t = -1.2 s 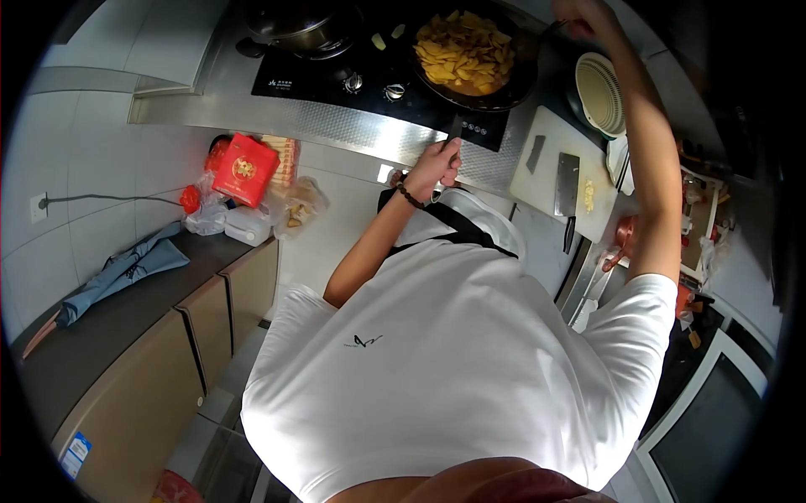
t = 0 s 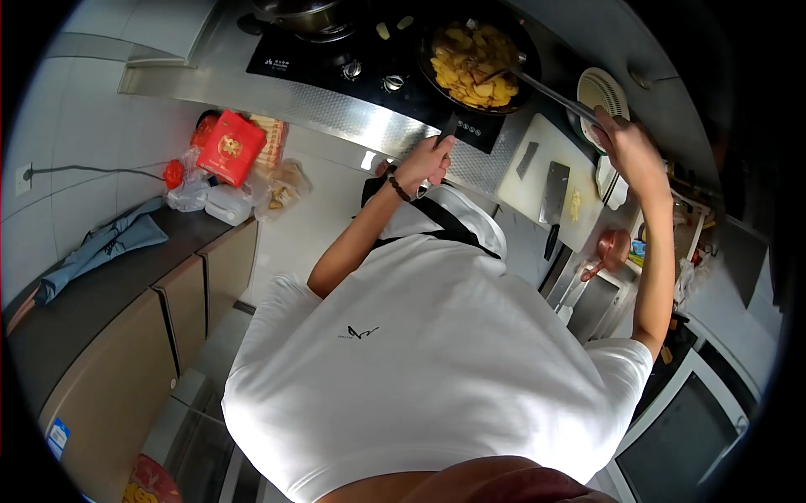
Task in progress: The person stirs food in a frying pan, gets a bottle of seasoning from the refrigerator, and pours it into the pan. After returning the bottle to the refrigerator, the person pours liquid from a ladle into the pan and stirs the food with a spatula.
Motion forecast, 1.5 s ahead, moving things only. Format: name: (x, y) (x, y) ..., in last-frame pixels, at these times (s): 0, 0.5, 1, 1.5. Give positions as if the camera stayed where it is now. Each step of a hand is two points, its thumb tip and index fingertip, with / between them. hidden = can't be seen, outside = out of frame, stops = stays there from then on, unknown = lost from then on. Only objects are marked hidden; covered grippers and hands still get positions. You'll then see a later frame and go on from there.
long-handled metal spatula: (539, 86) (529, 80) (540, 95) (533, 101)
right hand: (599, 130)/(601, 116) (552, 109)/(560, 105) (566, 123)/(570, 110) (548, 126)/(551, 112)

